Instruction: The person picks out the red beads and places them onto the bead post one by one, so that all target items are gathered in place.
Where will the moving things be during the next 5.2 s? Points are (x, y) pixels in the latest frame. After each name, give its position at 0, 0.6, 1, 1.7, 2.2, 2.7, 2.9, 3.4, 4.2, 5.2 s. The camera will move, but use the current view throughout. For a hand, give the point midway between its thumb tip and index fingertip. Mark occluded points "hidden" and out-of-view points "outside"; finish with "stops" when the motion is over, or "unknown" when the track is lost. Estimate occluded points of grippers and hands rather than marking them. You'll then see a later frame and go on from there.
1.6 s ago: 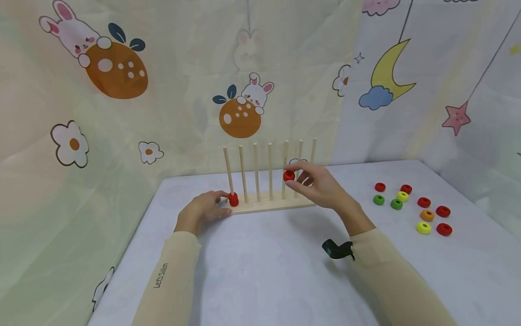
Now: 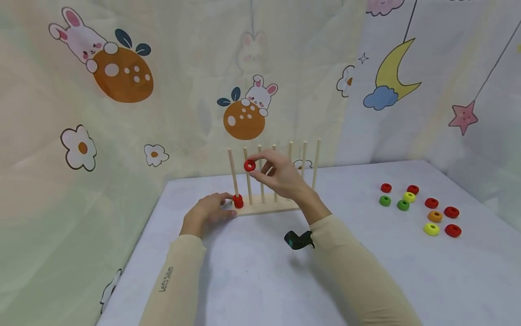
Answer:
red wooden bead: (250, 166) (236, 151) (233, 148) (237, 193) stops
right hand: (250, 168) (235, 153) (231, 150) (229, 151) (241, 165) (270, 180) (282, 180) (309, 186) (343, 189) (386, 198)

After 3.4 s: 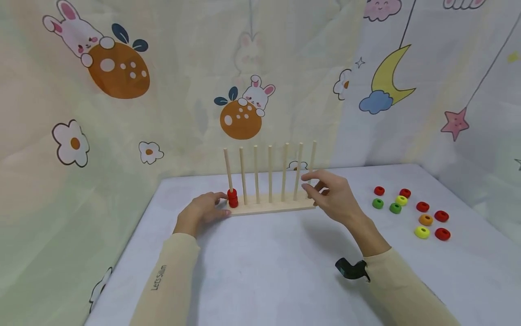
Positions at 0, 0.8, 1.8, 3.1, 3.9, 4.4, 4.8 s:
right hand: (305, 187) (338, 191) (380, 200) (429, 212) (441, 223) (440, 232) (443, 238)

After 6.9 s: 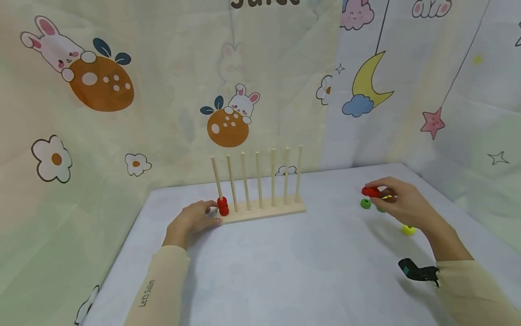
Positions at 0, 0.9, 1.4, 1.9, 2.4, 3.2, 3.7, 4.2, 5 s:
red wooden bead: (373, 192) (345, 188) (333, 184) (317, 184) (301, 176) (274, 172) (258, 173) (244, 172) (223, 164)
right hand: (373, 196) (342, 190) (330, 185) (315, 186) (298, 178) (273, 176) (258, 176) (244, 175) (222, 166)

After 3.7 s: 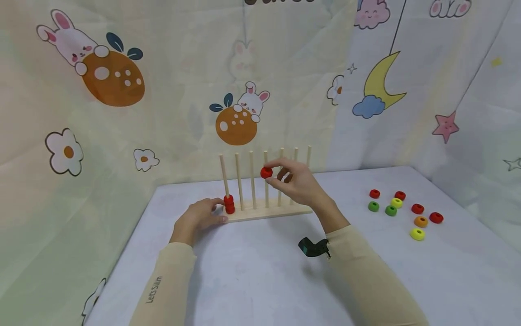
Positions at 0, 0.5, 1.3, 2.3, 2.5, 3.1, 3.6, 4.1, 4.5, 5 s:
red wooden bead: (266, 172) (252, 171) (231, 163) (222, 162) (228, 194) stops
right hand: (267, 176) (252, 174) (230, 165) (220, 153) (222, 155) (238, 166) (259, 174) (281, 182) (299, 180) (322, 177)

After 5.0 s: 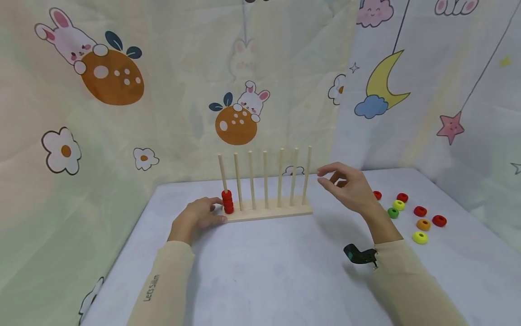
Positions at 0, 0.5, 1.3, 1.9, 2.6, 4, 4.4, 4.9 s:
right hand: (321, 178) (343, 179) (378, 189) (403, 196) (424, 206) (441, 227) (444, 223) (437, 213)

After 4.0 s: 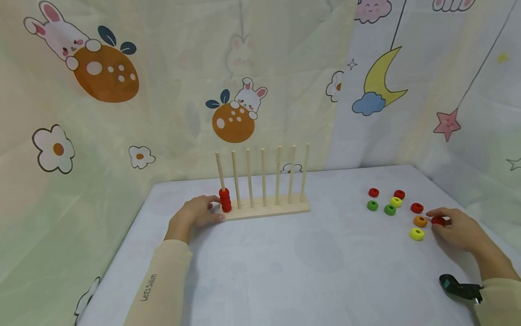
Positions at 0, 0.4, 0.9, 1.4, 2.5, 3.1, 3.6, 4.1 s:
red wooden bead: (438, 221) (437, 219) (435, 211) (408, 201) (369, 188) (347, 180) (330, 178) (320, 177)
right hand: (437, 223) (440, 219) (433, 209) (408, 202) (370, 187) (349, 181) (334, 178) (324, 177)

